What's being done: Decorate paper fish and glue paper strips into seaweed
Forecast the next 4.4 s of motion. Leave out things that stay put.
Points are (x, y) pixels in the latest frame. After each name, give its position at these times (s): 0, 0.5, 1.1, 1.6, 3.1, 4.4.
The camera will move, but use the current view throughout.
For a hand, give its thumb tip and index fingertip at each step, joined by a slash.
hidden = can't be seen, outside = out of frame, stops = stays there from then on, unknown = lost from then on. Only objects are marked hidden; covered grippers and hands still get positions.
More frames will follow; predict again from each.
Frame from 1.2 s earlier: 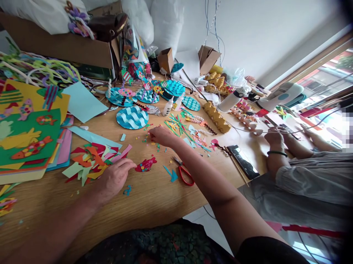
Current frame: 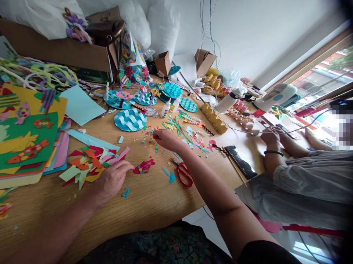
right hand: (158, 138)/(154, 140) (163, 141)/(160, 143) (163, 138)/(160, 139) (157, 140)/(156, 138) (164, 129)/(159, 130) (156, 132)/(152, 133)

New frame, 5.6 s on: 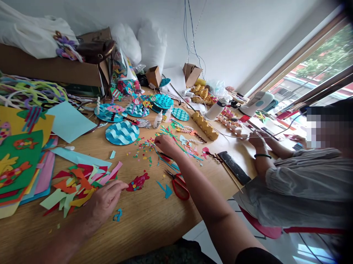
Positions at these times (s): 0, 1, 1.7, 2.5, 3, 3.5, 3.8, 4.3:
left hand: (119, 188)/(128, 188) (118, 189)/(128, 187) (118, 187)/(128, 188) (118, 188)/(128, 188) (118, 189)/(128, 188) (118, 188)/(128, 188) (119, 183)/(126, 183) (149, 147)/(147, 146)
right hand: (158, 143)/(155, 144) (154, 147)/(152, 146) (155, 147)/(152, 148) (154, 146)/(153, 146) (154, 145)/(153, 146) (154, 145)/(153, 146) (154, 144)/(153, 146) (148, 147)/(150, 150)

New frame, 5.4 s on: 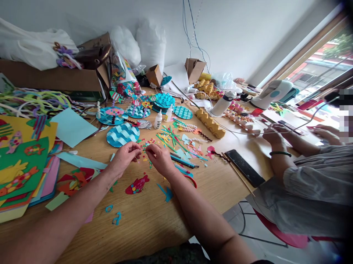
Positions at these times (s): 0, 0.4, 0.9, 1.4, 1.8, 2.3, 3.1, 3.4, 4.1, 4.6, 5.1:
left hand: (144, 150)/(141, 151) (145, 153)/(144, 154) (142, 151)/(141, 153) (136, 155)/(137, 157) (133, 157)/(136, 159) (123, 161)/(124, 162) (132, 162)/(139, 155) (125, 165)/(126, 164) (110, 175)/(110, 176) (112, 177)/(114, 179) (110, 177)/(111, 179)
right hand: (147, 151)/(146, 153) (145, 152)/(144, 155) (152, 148)/(150, 149) (169, 145)/(164, 145) (165, 141)/(161, 144) (163, 146)/(161, 149) (137, 160)/(132, 163) (154, 140)/(154, 142) (144, 155)/(141, 155) (132, 154)/(130, 154) (132, 153)/(130, 154)

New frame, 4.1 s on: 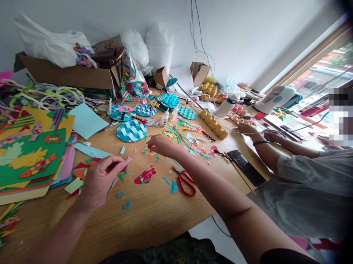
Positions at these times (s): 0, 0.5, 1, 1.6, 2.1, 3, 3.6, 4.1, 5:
left hand: (124, 162)/(123, 164) (125, 165)/(126, 168) (123, 166)/(122, 168) (121, 144)/(124, 143) (124, 148)/(126, 146) (127, 147)/(128, 149) (118, 141)/(121, 141) (110, 143)/(112, 143) (112, 150)/(116, 149)
right hand: (152, 149)/(149, 149) (140, 148)/(138, 148) (140, 147)/(138, 148) (144, 154)/(143, 157) (162, 141)/(160, 144) (153, 145)/(150, 146) (129, 146)/(129, 146) (130, 144)/(129, 145) (131, 147)/(131, 147)

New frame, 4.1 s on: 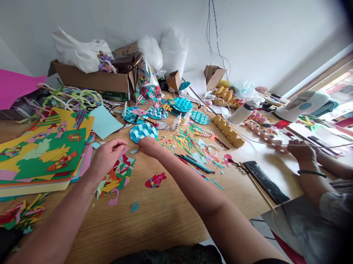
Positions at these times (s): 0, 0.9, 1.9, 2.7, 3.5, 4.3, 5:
small pale green paper dot: hidden (141, 147) (136, 151) (144, 155) (152, 165) (152, 180) (152, 180)
left hand: (124, 146)/(126, 145) (127, 153)/(129, 152) (135, 154)/(135, 153) (144, 156)/(143, 158) (146, 168)/(146, 169) (143, 187)/(150, 185) (143, 188)/(150, 185)
right hand: (141, 147)/(140, 147) (143, 150)/(142, 150) (138, 149)/(139, 151) (146, 155)/(145, 157) (154, 166)/(153, 167) (155, 180)/(154, 181) (155, 179)/(154, 179)

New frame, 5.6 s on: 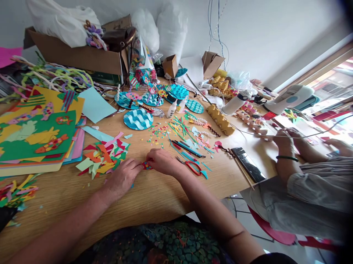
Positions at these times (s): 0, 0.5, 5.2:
right hand: (150, 162)/(147, 164) (151, 159)/(149, 162) (164, 128)/(161, 128)

